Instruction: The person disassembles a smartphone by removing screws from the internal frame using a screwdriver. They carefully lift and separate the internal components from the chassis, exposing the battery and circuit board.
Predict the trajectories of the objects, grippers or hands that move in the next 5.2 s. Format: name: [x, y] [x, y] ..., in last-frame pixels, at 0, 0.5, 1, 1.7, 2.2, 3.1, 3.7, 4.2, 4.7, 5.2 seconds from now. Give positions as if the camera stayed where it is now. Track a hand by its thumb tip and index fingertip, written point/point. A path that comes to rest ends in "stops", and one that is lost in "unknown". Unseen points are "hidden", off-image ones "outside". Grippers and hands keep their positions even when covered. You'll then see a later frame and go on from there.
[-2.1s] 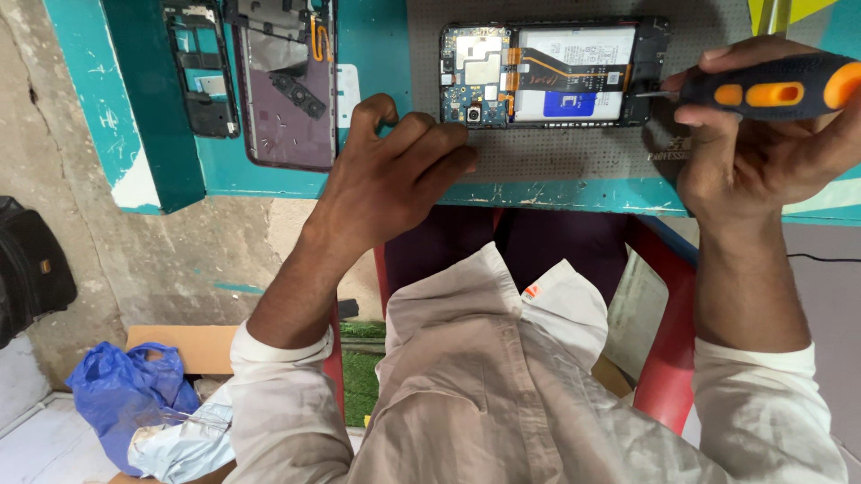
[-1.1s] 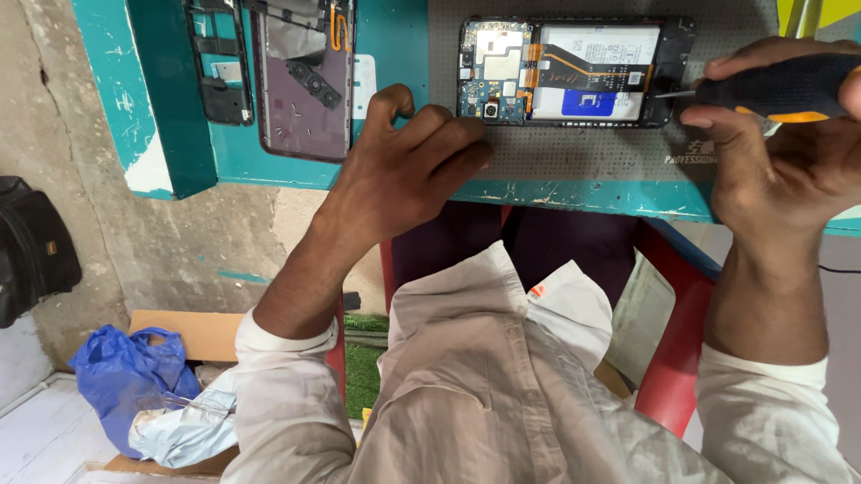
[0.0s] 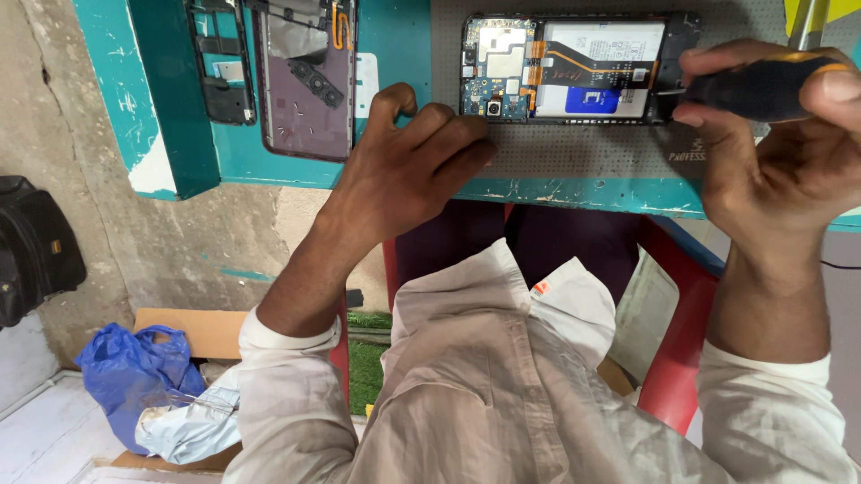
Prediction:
black and orange screwdriver: [760, 89] [776, 72] [777, 86] [768, 75] [765, 78] [749, 86] [769, 77] [842, 101] [773, 169] [768, 176]
left hand: [466, 160]/[485, 148] [468, 159]/[481, 148] [469, 161]/[483, 151] [465, 158]/[481, 148] [468, 158]/[481, 147] [464, 164]/[474, 157] [467, 167]/[474, 157] [574, 134]/[594, 115] [578, 127]/[599, 93] [578, 129]/[595, 101]
right hand: [698, 95]/[805, 69] [714, 115]/[726, 99] [720, 84]/[712, 95] [717, 87]/[722, 80] [689, 114]/[828, 59] [702, 98]/[816, 96] [708, 112]/[817, 91] [789, 101]/outside [717, 142]/[694, 152] [713, 147]/[711, 147]

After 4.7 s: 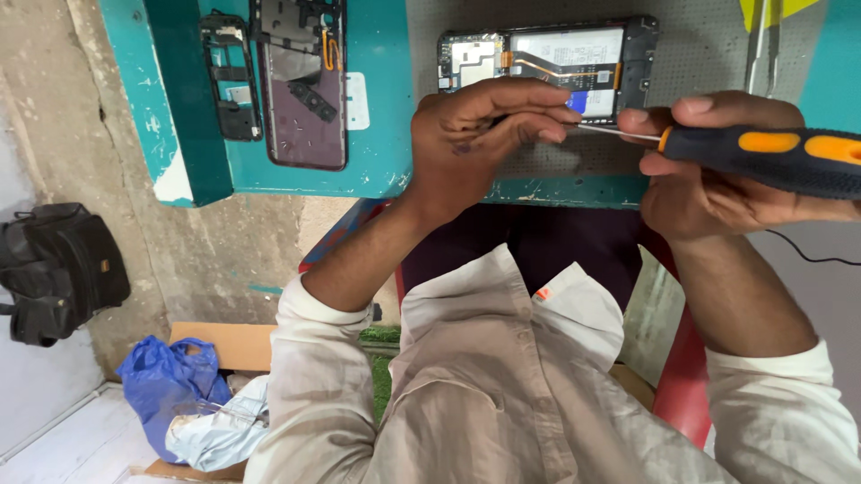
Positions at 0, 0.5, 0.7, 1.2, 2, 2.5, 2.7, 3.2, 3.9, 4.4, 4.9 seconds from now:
black and orange screwdriver: [740, 152] [734, 158] [736, 159] [739, 147] [739, 138] [730, 132] [748, 138] [793, 100] [760, 98] [702, 70] [712, 60]
left hand: [542, 124]/[558, 92] [542, 125]/[555, 99] [542, 125]/[556, 99] [553, 128]/[567, 108] [569, 141]/[576, 113] [565, 134]/[586, 111] [571, 130]/[583, 105] [508, 188]/[521, 169] [504, 173]/[520, 157] [502, 172]/[523, 155] [486, 173]/[521, 152]
right hand: [683, 130]/[665, 142] [679, 136]/[678, 135] [669, 134]/[683, 139] [658, 132]/[684, 126] [676, 122]/outside [659, 129]/[855, 138] [680, 125]/outside [709, 102]/outside [690, 99]/outside [651, 102]/[728, 37] [642, 105]/[758, 32]

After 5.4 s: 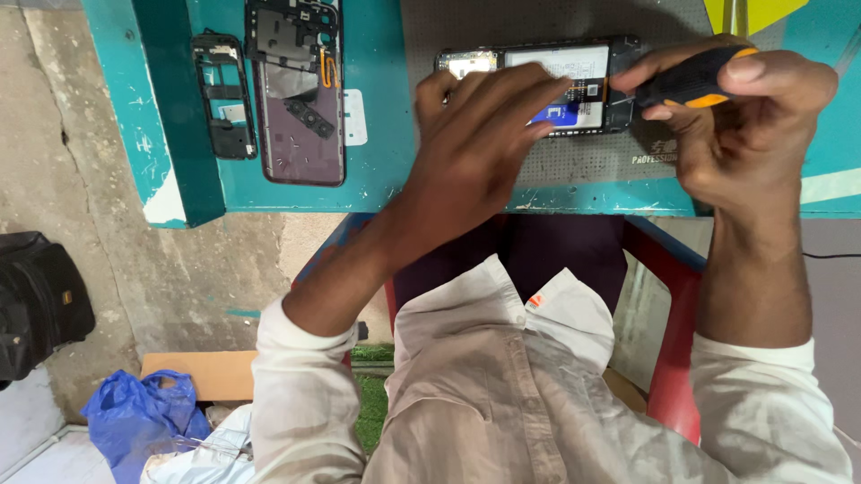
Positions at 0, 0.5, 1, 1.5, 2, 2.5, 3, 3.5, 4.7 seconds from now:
black and orange screwdriver: [683, 81] [653, 83] [673, 75] [676, 71] [673, 72] [664, 81] [670, 84] [677, 73] [662, 67]
left hand: [538, 133]/[558, 89] [586, 91]/[606, 98] [611, 110]/[625, 86] [617, 103]/[629, 91] [613, 104]/[627, 84] [620, 103]/[623, 86] [563, 108]/[605, 89] [569, 101]/[596, 88] [572, 107]/[596, 92]
right hand: [682, 87]/[727, 63] [609, 100]/[679, 70] [620, 101]/[716, 57] [656, 77]/[725, 64] [617, 94]/[721, 51] [605, 118]/[712, 69] [637, 120]/[728, 71] [644, 99]/[726, 62] [626, 108]/[704, 57]

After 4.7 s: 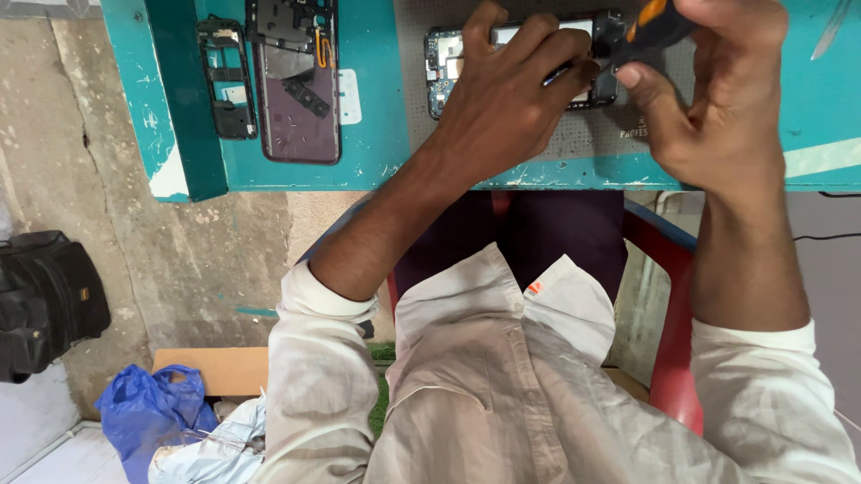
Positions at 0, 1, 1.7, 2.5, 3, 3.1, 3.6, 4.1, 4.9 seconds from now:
black and orange screwdriver: [650, 30] [658, 33] [647, 38] [638, 54] [631, 47] [629, 36] [630, 49] [650, 32] [696, 34]
left hand: [567, 84]/[591, 68] [571, 83]/[586, 69] [582, 88]/[576, 79] [582, 93]/[575, 77] [578, 93]/[572, 74] [585, 90]/[574, 73] [581, 84]/[572, 70] [585, 77]/[565, 65] [497, 153]/[481, 140]
right hand: [618, 77]/[689, 12] [624, 83]/[705, 5] [627, 77]/outside [586, 91]/[674, 17] [581, 82]/[658, 4] [596, 81]/outside [585, 91]/[652, 13] [647, 67]/[692, 11] [710, 76]/[700, 74]

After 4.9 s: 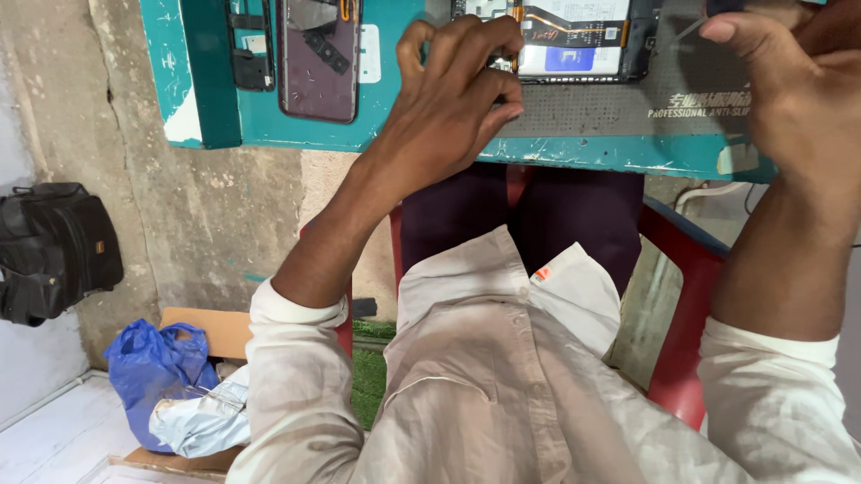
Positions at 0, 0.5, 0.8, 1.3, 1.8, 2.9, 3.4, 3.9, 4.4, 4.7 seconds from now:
black and orange screwdriver: [733, 7] [730, 19] [712, 17] [770, 23] [751, 35] [694, 46] [698, 34] [707, 26] [711, 17] [704, 21]
left hand: [517, 119]/[501, 104] [516, 100]/[525, 91] [567, 109]/[571, 47] [563, 97]/[564, 48] [561, 98]/[565, 47] [563, 94]/[568, 45] [578, 81]/[592, 38] [577, 71]/[591, 30] stops
right hand: [745, 52]/[734, 51] [720, 49]/[732, 25] [682, 55]/outside [692, 58]/outside [680, 66]/outside [691, 49]/[721, 23] [633, 68]/[736, 5] [667, 65]/outside [687, 46]/outside [669, 57]/[748, 5]

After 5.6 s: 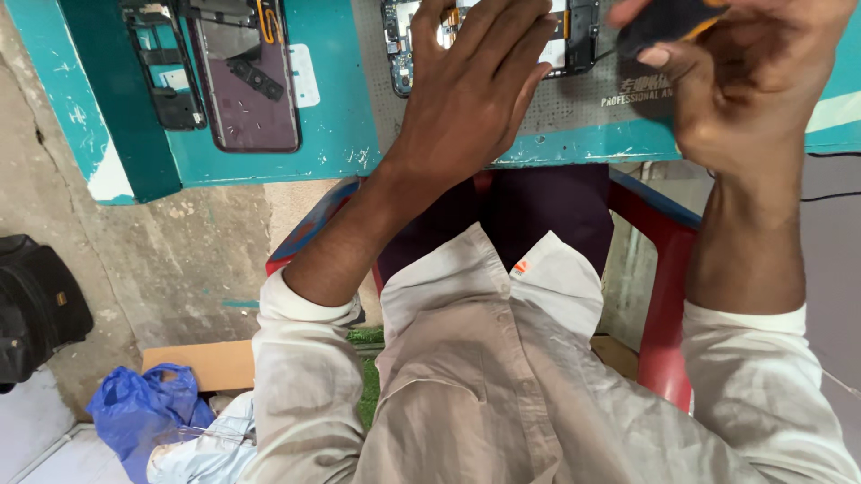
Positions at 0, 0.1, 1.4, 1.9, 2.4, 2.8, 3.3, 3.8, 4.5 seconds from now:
black and orange screwdriver: [662, 24] [660, 21] [648, 0] outside outside [666, 15] [644, 12] [645, 14] outside
left hand: [538, 69]/[542, 24] [539, 70]/[540, 23] [559, 76]/[560, 43] [578, 64]/[585, 43] [582, 63]/[576, 43] [581, 64]/[575, 49] [580, 57]/[580, 35] [578, 57]/[571, 42] [470, 114]/[461, 98]
right hand: [657, 47]/outside [632, 59]/outside [585, 52]/outside [626, 51]/[653, 12] [645, 52]/[681, 14] [619, 55]/outside [587, 57]/outside [607, 62]/outside [675, 5]/outside

